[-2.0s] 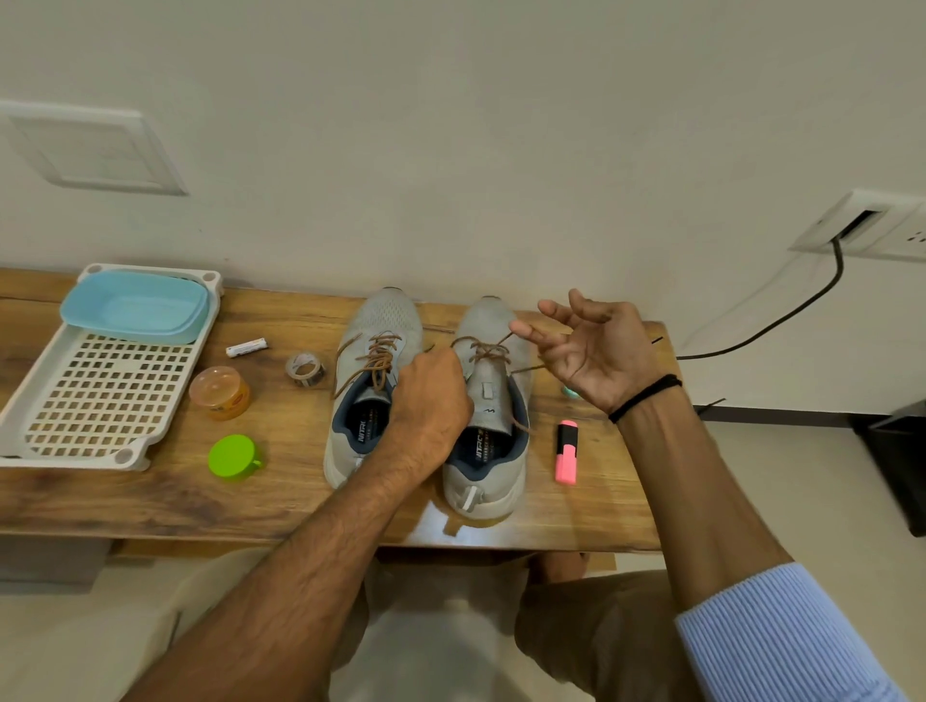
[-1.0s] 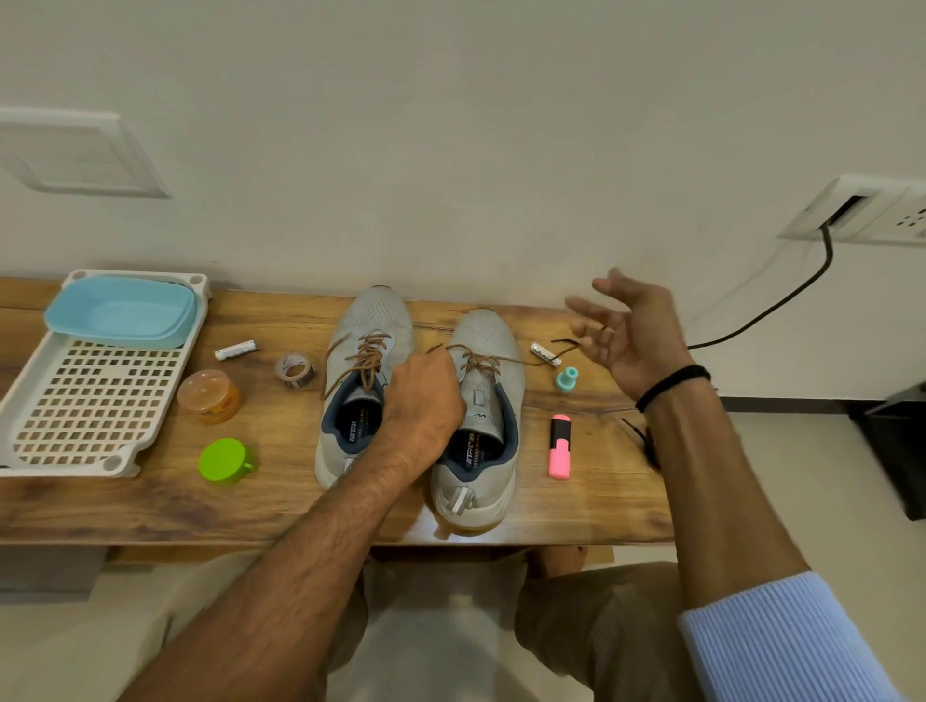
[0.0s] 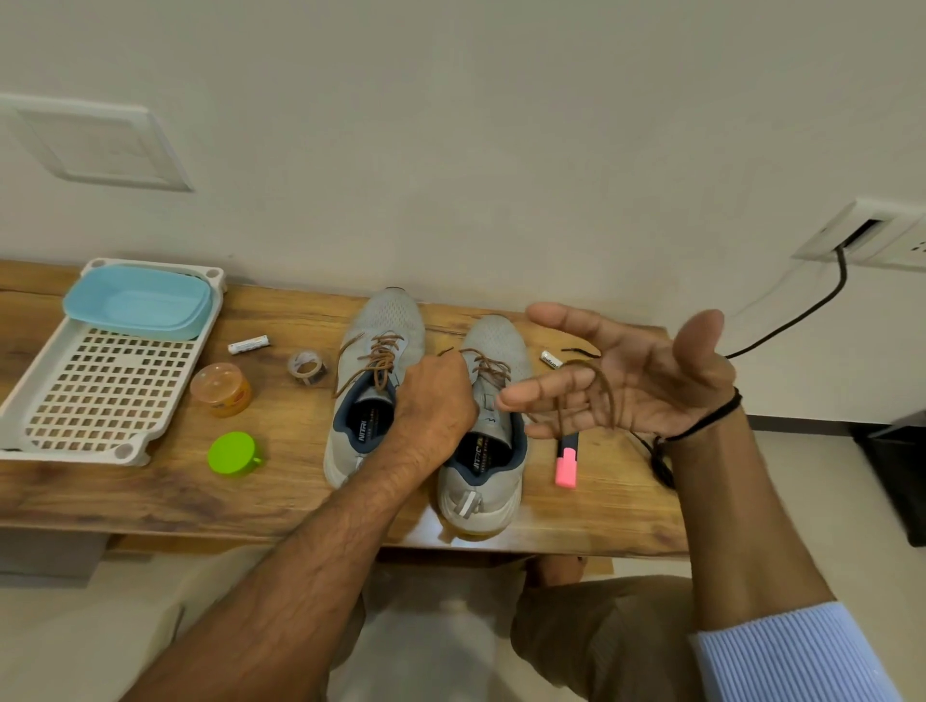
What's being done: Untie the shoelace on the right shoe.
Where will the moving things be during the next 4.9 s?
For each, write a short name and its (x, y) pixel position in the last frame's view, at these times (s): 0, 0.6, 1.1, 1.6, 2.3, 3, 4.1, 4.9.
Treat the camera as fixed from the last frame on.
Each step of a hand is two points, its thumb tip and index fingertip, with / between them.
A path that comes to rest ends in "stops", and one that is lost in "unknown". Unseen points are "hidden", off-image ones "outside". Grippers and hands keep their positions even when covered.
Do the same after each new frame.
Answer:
brown shoelace: (538, 381) (515, 377) (518, 387) (492, 369) (504, 371) (522, 353) (507, 366) (520, 369)
left hand: (459, 393)/(451, 376) (461, 391)/(450, 372) (462, 391)/(451, 374) (463, 390)/(455, 375) (454, 395)/(462, 386) (462, 394)/(463, 387) (467, 404)/(462, 388) (480, 406)/(468, 389)
right hand: (639, 327)/(510, 334) (537, 387)/(498, 329) (561, 394)/(579, 385) (478, 360)/(475, 355) (518, 354)/(514, 366) (548, 307)/(541, 308) (498, 350)/(494, 335) (562, 295)/(567, 281)

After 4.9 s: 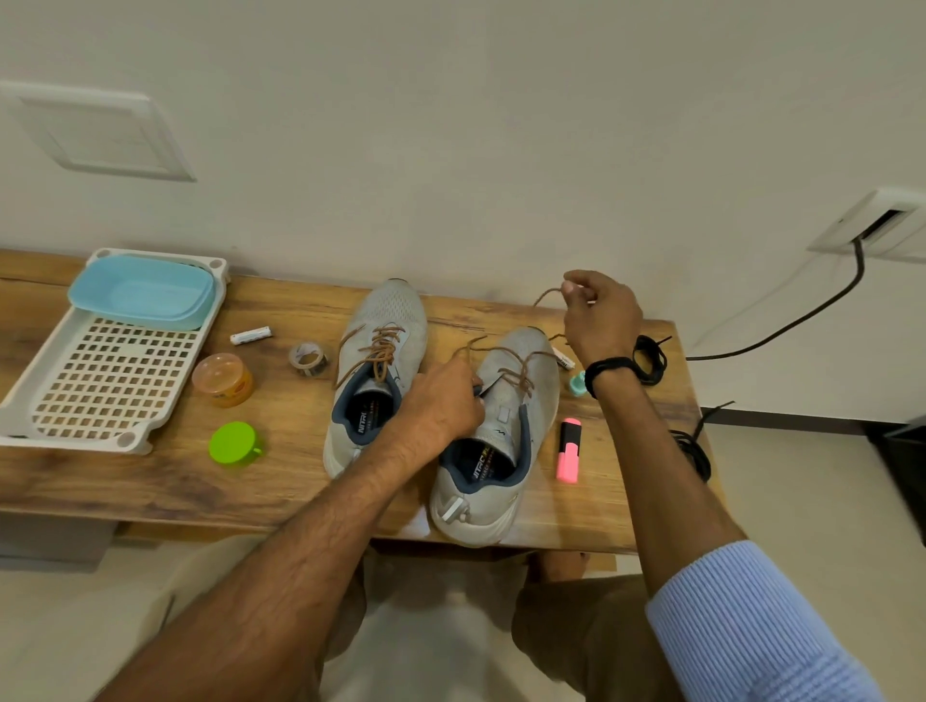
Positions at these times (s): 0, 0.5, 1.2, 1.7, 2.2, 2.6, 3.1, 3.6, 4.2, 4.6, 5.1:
grey sneaker with blue lining: (495, 434) (498, 436) (499, 430) (485, 414) (484, 416) (487, 421) stops
brown shoelace: (522, 362) (515, 369) (525, 359) (514, 347) (519, 351) (519, 344) (525, 345) (532, 354) (498, 357) (494, 392) (497, 375)
left hand: (481, 399)/(469, 382) (485, 393)/(466, 378) (469, 388)/(472, 369) (449, 372)/(454, 361) (449, 372)/(452, 361) (448, 377)/(453, 376) (451, 379)/(453, 374) (449, 380)/(454, 376) (458, 381)/(454, 368) (463, 376)/(458, 371) (466, 380)/(460, 370)
right hand: (566, 287)/(571, 272) (519, 385)/(537, 385) (534, 364)/(530, 376) (548, 327)/(542, 317) (587, 296)/(557, 300) (615, 280)/(576, 278) (611, 274)/(572, 277) (594, 342)/(616, 330) (495, 350)/(510, 351) (499, 413)/(494, 426) (493, 356)/(506, 359)

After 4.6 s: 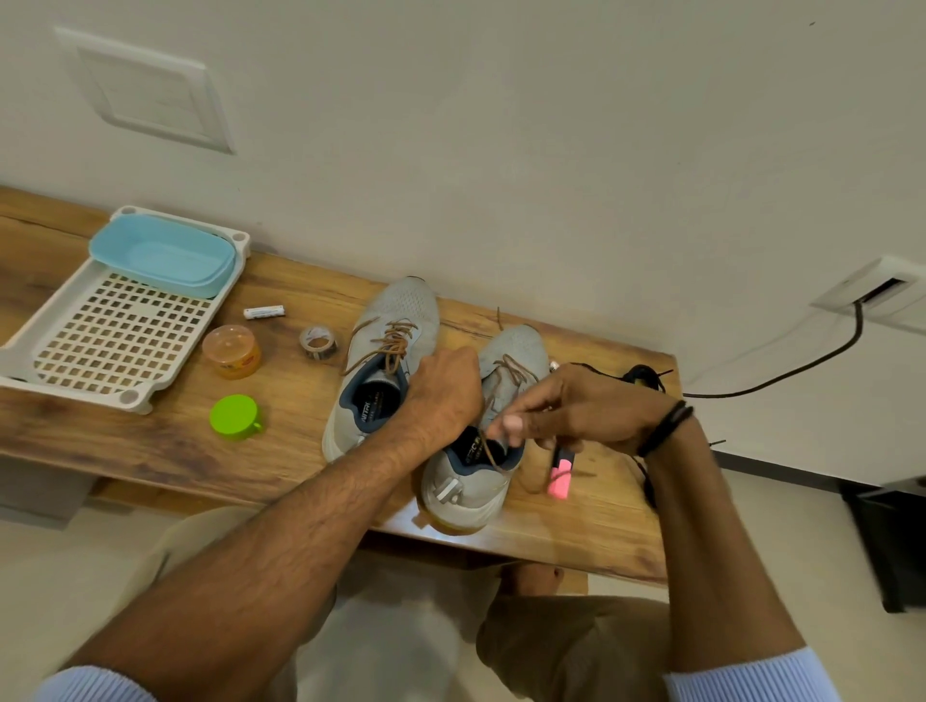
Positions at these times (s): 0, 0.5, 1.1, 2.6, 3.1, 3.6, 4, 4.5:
brown shoelace: (503, 398) (502, 384) (565, 406) (510, 395) (496, 387) (518, 376) (520, 371) (508, 386)
left hand: (470, 380)/(466, 375) (473, 384)/(468, 374) (470, 383)/(464, 376) (473, 393)/(482, 372) (472, 394)/(482, 366) (472, 398)/(489, 363) (475, 390)/(498, 355) (496, 383)/(483, 364)
right hand: (506, 419)/(498, 431) (501, 364)/(512, 370) (687, 286)/(656, 307) (509, 357)/(509, 365) (493, 372)/(496, 363) (519, 351)/(519, 334) (540, 326)/(543, 333) (500, 363)/(498, 364)

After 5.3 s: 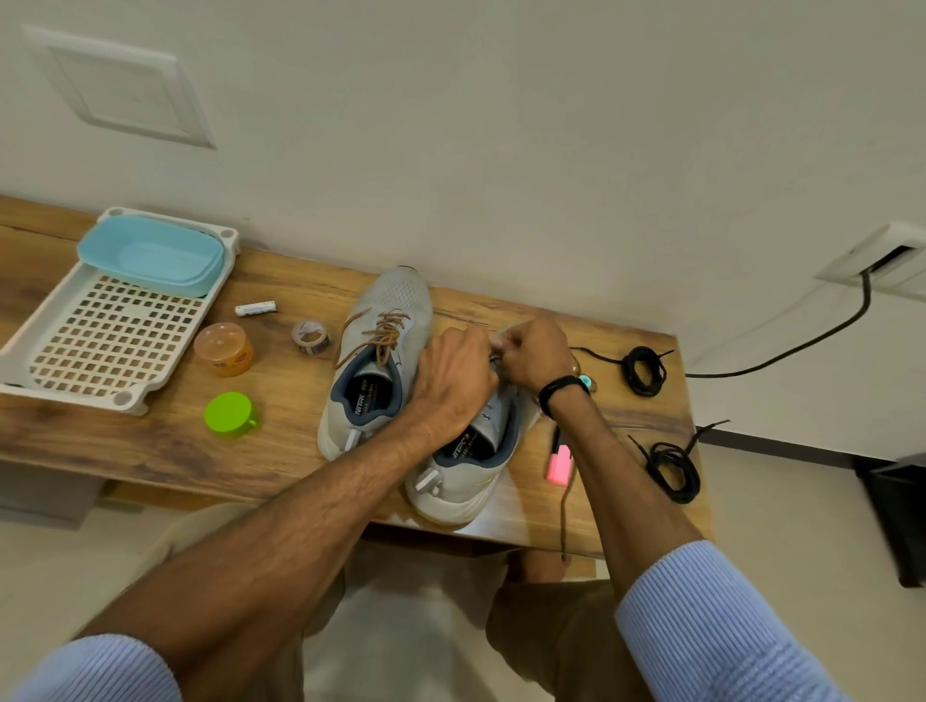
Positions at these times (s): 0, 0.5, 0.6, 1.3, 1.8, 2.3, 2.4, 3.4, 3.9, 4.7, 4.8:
brown shoelace: (501, 359) (505, 356) (506, 356) (533, 358) (510, 371) (504, 348) (506, 344) (489, 326) (519, 349) (552, 352) (531, 353)
left hand: (487, 360)/(486, 346) (481, 352)/(477, 348) (485, 355)/(481, 350) (465, 355)/(463, 346) (460, 361)/(462, 351) (461, 358)/(463, 350) (458, 361)/(463, 358) (461, 359)/(467, 351) (457, 359)/(459, 350) (458, 356)/(451, 342) (459, 357)/(453, 343)
right hand: (506, 344)/(508, 364) (497, 334)/(504, 356) (501, 335)/(509, 359) (593, 272)/(589, 260) (507, 372)/(528, 386) (516, 310)/(513, 268) (518, 301)/(547, 238) (495, 301)/(502, 308) (566, 347)/(568, 362) (600, 345)/(614, 342) (550, 349)/(562, 331)

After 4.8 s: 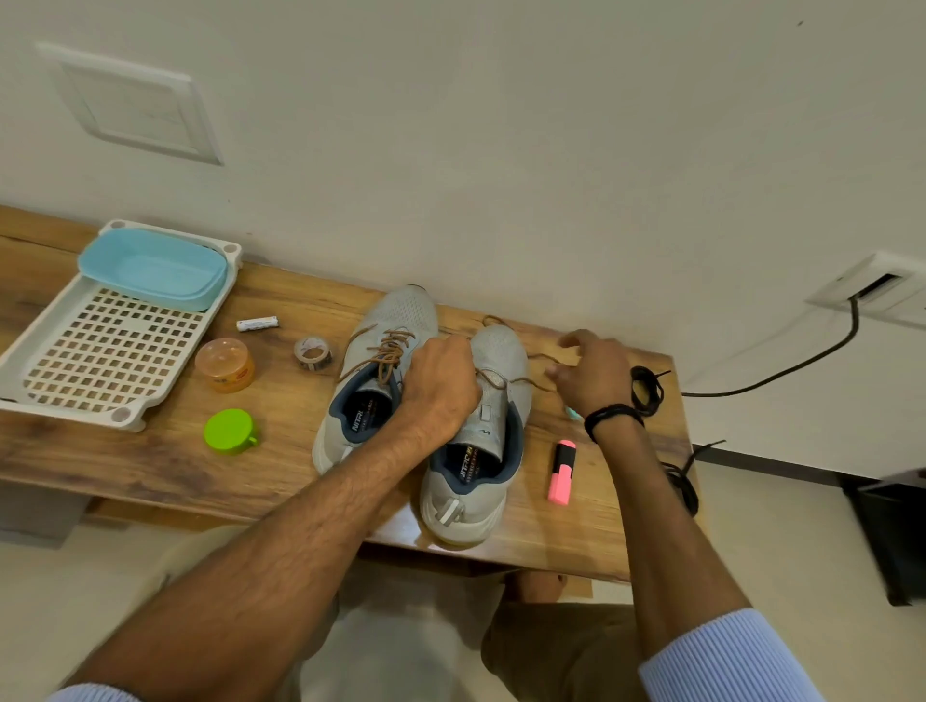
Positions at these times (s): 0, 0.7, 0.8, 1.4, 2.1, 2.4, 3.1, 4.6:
brown shoelace: (532, 372) (515, 372) (510, 376) (517, 374) (565, 369) (567, 363) (572, 351) (508, 319)
left hand: (463, 376)/(456, 362) (459, 374)/(464, 354) (455, 376)/(461, 359) (491, 371)/(495, 363) (516, 336)/(515, 296) (510, 339)/(518, 331) (549, 316)/(558, 344) (499, 292)/(543, 303)
right hand: (552, 369)/(563, 351) (526, 377)/(527, 368) (518, 382)/(517, 379) (527, 375)/(530, 372) (552, 318)/(550, 326) (564, 315)/(564, 329) (576, 307)/(573, 308) (522, 342)/(521, 363)

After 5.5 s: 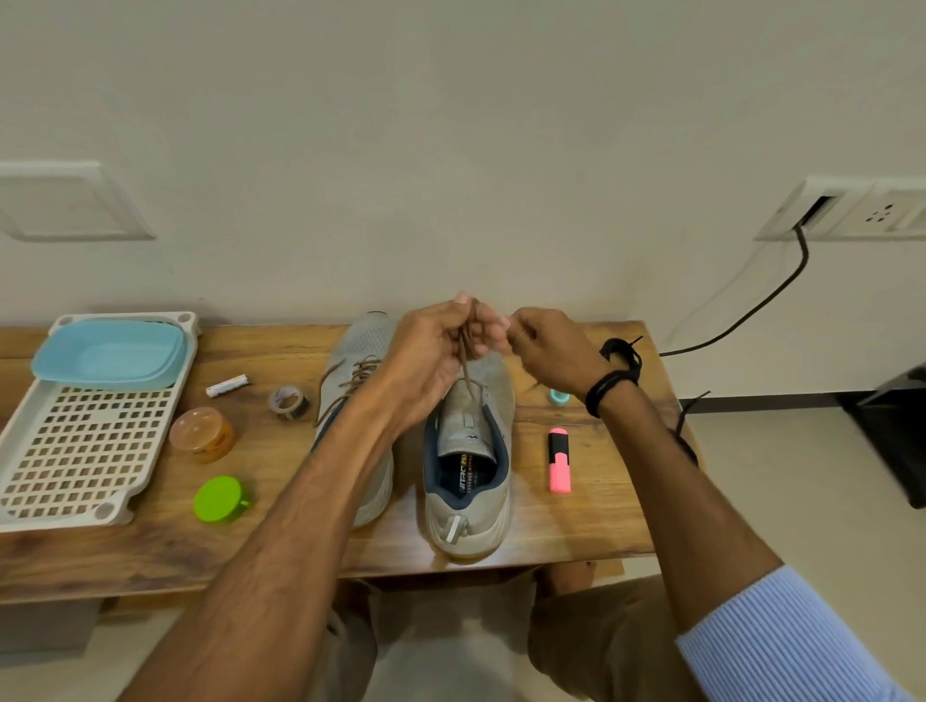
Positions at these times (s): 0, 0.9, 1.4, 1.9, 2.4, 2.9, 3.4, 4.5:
left hand: (457, 297)/(492, 312) (462, 322)/(471, 337) (452, 320)/(459, 333) (452, 326)/(462, 328) (451, 319)/(468, 336) (444, 304)/(464, 331) (450, 309)/(466, 336) (462, 317)/(469, 353)
right hand: (489, 327)/(495, 357) (494, 292)/(476, 314) (474, 329)/(466, 335) (472, 322)/(470, 324) (469, 327)/(468, 340) (471, 314)/(504, 300) (471, 325)/(469, 308) (472, 335)/(458, 346)

